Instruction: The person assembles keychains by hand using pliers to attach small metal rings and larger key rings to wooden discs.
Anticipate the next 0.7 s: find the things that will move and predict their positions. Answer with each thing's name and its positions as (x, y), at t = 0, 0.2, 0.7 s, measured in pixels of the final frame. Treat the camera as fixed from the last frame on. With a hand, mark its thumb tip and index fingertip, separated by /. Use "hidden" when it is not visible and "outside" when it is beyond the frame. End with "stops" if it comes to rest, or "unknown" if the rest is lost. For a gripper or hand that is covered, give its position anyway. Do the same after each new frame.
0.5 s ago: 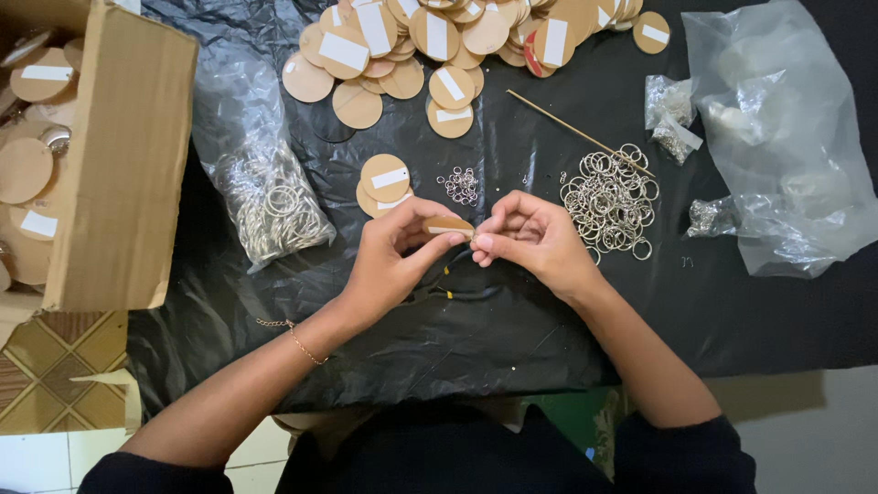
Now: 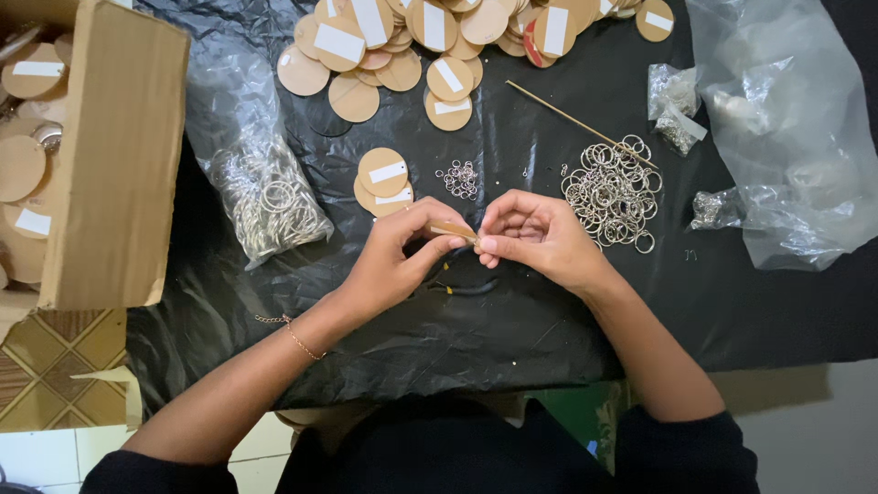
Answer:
round wooden disc with white label: (451, 229) (455, 238) (460, 247)
left hand: (463, 238)/(472, 227) (468, 245)/(475, 239) (469, 252)/(471, 255)
right hand: (484, 245)/(486, 226) (484, 254)/(481, 235) (482, 258)/(476, 250)

